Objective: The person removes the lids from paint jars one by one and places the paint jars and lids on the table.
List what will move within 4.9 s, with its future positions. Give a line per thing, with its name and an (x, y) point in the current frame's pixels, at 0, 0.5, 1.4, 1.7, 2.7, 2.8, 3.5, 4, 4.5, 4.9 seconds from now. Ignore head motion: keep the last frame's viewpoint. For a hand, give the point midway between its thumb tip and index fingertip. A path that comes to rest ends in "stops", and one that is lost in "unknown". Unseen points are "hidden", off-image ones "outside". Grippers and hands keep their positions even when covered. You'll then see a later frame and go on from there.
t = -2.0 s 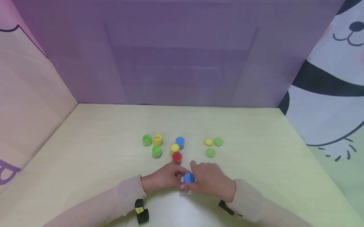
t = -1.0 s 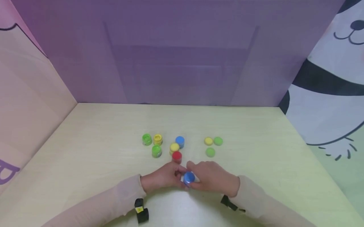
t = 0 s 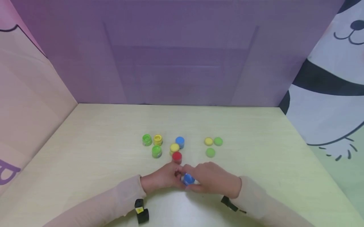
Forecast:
blue paint jar: (187, 182) (186, 181) (188, 183) (189, 184) (187, 181) (187, 181) (187, 182) (188, 181) (185, 180) (174, 174)
blue jar lid: (189, 178) (189, 177) (189, 178) (189, 179) (189, 177) (189, 177) (189, 177) (195, 177) (203, 174) (209, 169)
left hand: (190, 184) (192, 182) (192, 183) (190, 184) (192, 182) (191, 182) (191, 184) (192, 183) (189, 182) (178, 176)
right hand: (187, 181) (189, 180) (191, 180) (190, 179) (188, 181) (188, 181) (190, 180) (196, 180) (204, 176) (210, 171)

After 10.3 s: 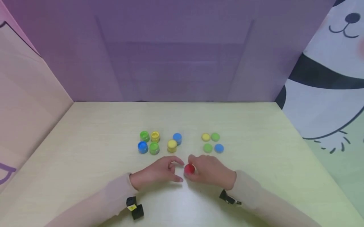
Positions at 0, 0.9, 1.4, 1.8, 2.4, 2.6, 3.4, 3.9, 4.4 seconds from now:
left hand: (184, 171) (193, 176) stops

